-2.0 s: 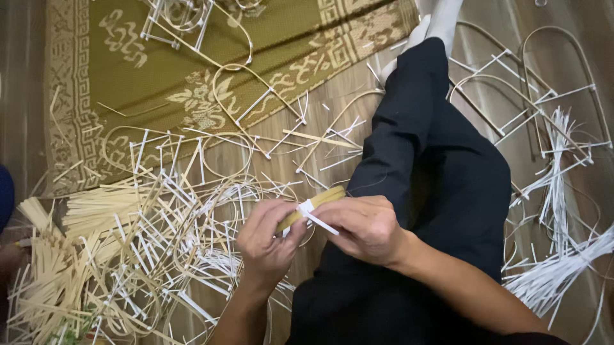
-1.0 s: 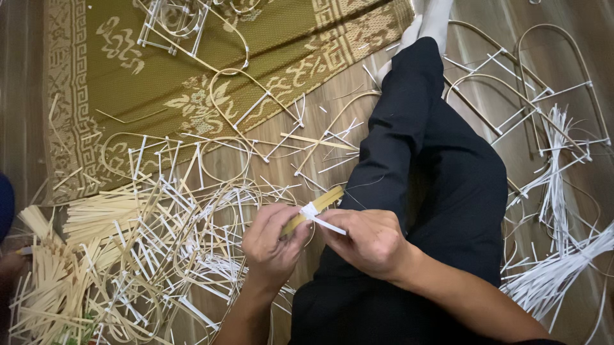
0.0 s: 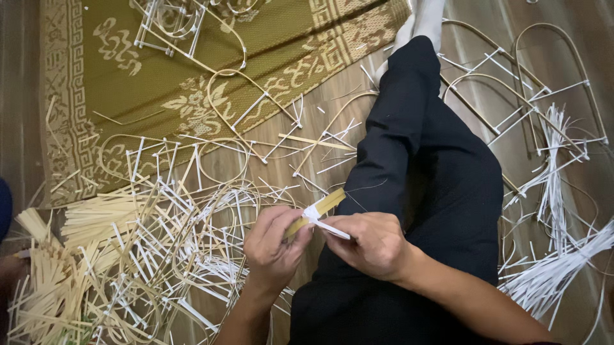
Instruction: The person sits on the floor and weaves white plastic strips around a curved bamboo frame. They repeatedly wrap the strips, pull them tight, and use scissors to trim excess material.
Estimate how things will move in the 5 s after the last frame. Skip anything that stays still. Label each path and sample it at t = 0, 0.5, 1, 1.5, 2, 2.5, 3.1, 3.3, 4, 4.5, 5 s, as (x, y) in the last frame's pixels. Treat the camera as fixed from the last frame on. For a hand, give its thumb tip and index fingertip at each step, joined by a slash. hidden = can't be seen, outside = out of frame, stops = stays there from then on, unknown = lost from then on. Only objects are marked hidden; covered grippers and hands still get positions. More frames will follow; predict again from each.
curved bamboo frame with white crossbars: (315, 212) (317, 213) (305, 228) (314, 251) (350, 249) (351, 245) (333, 229) (330, 232) (319, 205) (293, 173) (307, 184)
white plastic binding strip: (324, 224) (325, 222) (327, 225) (314, 222) (339, 177) (343, 174) (340, 213) (337, 212) (367, 250) (319, 199) (316, 220)
left hand: (311, 222)/(299, 208) (312, 224)/(301, 210) (312, 230)/(305, 216) (293, 262)/(294, 232) (310, 230)/(308, 199) (316, 216)/(327, 208) (296, 181)/(306, 167) (299, 190)/(307, 174) (297, 192)/(293, 166) (330, 203)/(319, 186) (324, 202)/(311, 194)
right hand: (320, 228)/(335, 222) (320, 233)/(333, 221) (325, 230)/(331, 198) (370, 138)/(376, 124) (380, 164)/(353, 128) (350, 176)/(341, 138) (364, 248)/(359, 237) (352, 233)/(347, 229) (404, 272)/(404, 240) (328, 174)/(309, 163) (307, 210)/(287, 194)

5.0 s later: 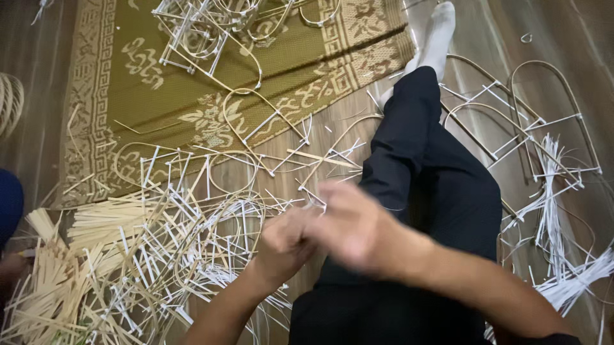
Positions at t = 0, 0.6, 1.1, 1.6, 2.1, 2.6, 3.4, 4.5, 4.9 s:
curved bamboo frame with white crossbars: (312, 206) (322, 205) (329, 198) (329, 197) (311, 198) (319, 195) (317, 197) (318, 194) (318, 192)
white plastic binding strip: (319, 240) (314, 263) (329, 280) (325, 259) (307, 240) (300, 231) (290, 231) stops
left hand: (326, 225)/(315, 216) (313, 232)/(316, 227) (343, 258)/(344, 258) (314, 294)/(324, 281) (317, 261)/(311, 257) (311, 245)/(305, 242) (298, 244)/(293, 236) (289, 248)/(287, 240) (289, 246)/(285, 240)
right hand: (311, 230)/(296, 213) (345, 287)/(342, 241) (354, 258)/(349, 233) (341, 233)/(342, 220) (328, 221)/(329, 210) (325, 222)/(326, 211) (316, 226)/(317, 216) (304, 232)/(304, 223) (302, 234)/(300, 224)

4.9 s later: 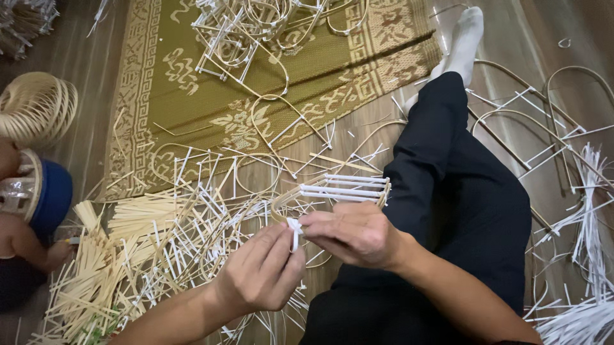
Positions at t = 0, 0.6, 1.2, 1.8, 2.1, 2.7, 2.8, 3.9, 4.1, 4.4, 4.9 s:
curved bamboo frame with white crossbars: (326, 196) (324, 196) (329, 203) (324, 211) (321, 222) (323, 193) (323, 176) (339, 169) (340, 171) (339, 176) (337, 177)
white plastic binding strip: (296, 234) (289, 241) (305, 255) (262, 245) (294, 278) (296, 199) (295, 190) (330, 182) (332, 183) (331, 188) (329, 188)
left hand: (296, 247)/(293, 241) (293, 255)/(293, 246) (294, 228)/(293, 229) (309, 236)/(308, 229) (314, 263)/(307, 250) (297, 201)/(288, 204) (299, 189)/(290, 188) (324, 197)/(318, 182) (324, 196)/(320, 180) (322, 191)/(323, 191) (319, 192)/(322, 200)
right hand: (311, 236)/(308, 227) (313, 240)/(309, 230) (320, 245)/(322, 238) (330, 244)/(332, 236) (328, 247)/(331, 238) (332, 184)/(331, 166) (351, 167)/(351, 152) (331, 195)/(338, 181) (332, 197)/(337, 184) stops

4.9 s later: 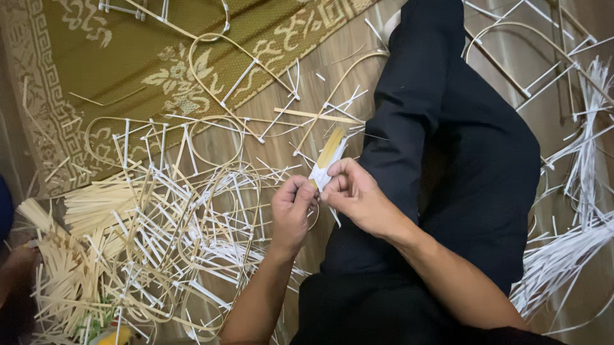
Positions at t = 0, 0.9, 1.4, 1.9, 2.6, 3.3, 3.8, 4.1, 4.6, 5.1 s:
curved bamboo frame with white crossbars: (328, 161) (323, 171) (218, 188) (255, 251) (293, 282) (272, 303) stops
white plastic binding strip: (320, 178) (316, 180) (55, 223) (344, 211) (383, 241) (367, 233) stops
left hand: (309, 185)/(314, 192) (319, 193)/(311, 185) (78, 231)/(84, 216) (336, 211)/(343, 208) (374, 230)/(377, 215) (368, 258)/(370, 255) (363, 254)/(364, 245) (364, 254)/(364, 246) (367, 254)/(367, 246) (368, 250)/(366, 242)
right hand: (325, 195)/(328, 177) (323, 195)/(323, 186) (394, 222)/(388, 204) (372, 223)/(364, 206) (376, 226)/(367, 221) (374, 233)/(362, 223) (372, 235)/(361, 225) stops

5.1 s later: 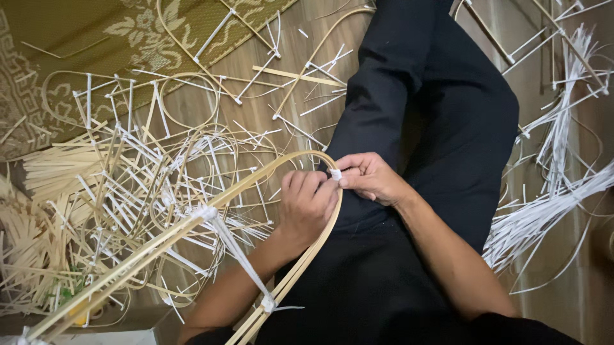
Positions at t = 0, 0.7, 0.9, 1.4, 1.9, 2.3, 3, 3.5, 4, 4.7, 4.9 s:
curved bamboo frame with white crossbars: (237, 244) (233, 246) (231, 243) (234, 243) (234, 242) (243, 247) (246, 238) (309, 225) (312, 224) (309, 219) (306, 224)
white plastic binding strip: (335, 175) (333, 178) (333, 179) (335, 177) (335, 176) (338, 181) (335, 170) (343, 155) stops
left hand: (337, 191)/(335, 182) (333, 193)/(331, 184) (334, 199)/(334, 189) (334, 192)/(332, 184) (331, 179)/(328, 170) (321, 168)/(320, 168) (324, 158)/(322, 154) (339, 146)/(336, 139) (339, 146)/(335, 142) (331, 139)/(325, 146) (327, 142)/(322, 143)
right hand: (340, 182)/(330, 174) (339, 183)/(329, 174) (340, 183)/(330, 175) (341, 183)/(329, 171) (339, 183)/(327, 168) (338, 181)/(328, 165) (337, 171)/(326, 149) (342, 166)/(337, 135) (347, 169)/(339, 133) (345, 170)/(336, 134) (344, 172)/(335, 137)

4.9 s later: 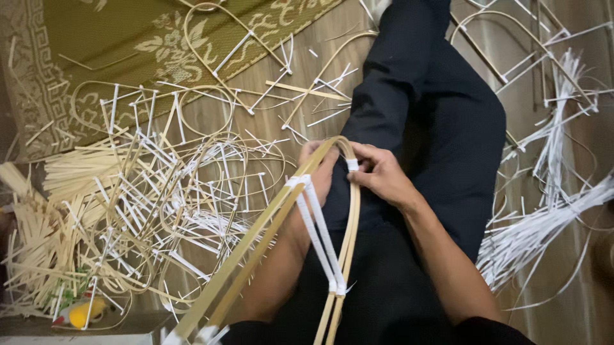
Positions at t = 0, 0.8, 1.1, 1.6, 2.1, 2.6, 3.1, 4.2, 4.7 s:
curved bamboo frame with white crossbars: (312, 228) (192, 192) (198, 94) (288, 147) (295, 156) (304, 171) (290, 167) (309, 166) (309, 171)
white plastic binding strip: (352, 165) hidden hidden (250, 128) (282, 163) (277, 173) (268, 184) (285, 182) (292, 186)
dark metal scissors: hidden (487, 258) (494, 250) (505, 236) (517, 221) (366, 209) (313, 173) (313, 183) (314, 187)
left hand: (334, 151)/(329, 152) (154, 136)/(162, 137) (70, 137)/(89, 143) (245, 165)/(259, 170) (277, 197)/(289, 196) (271, 206)/(281, 206) (253, 215)/(269, 216) (274, 209)/(286, 212) (278, 213)/(289, 216)
right hand: (349, 179)/(342, 145) (515, 197)/(514, 185) (471, 238)/(473, 235) (472, 250)/(478, 248) (513, 238)/(515, 223) (359, 228)/(370, 218) (322, 191)/(328, 164) (328, 203)/(338, 188) (332, 207)/(337, 181)

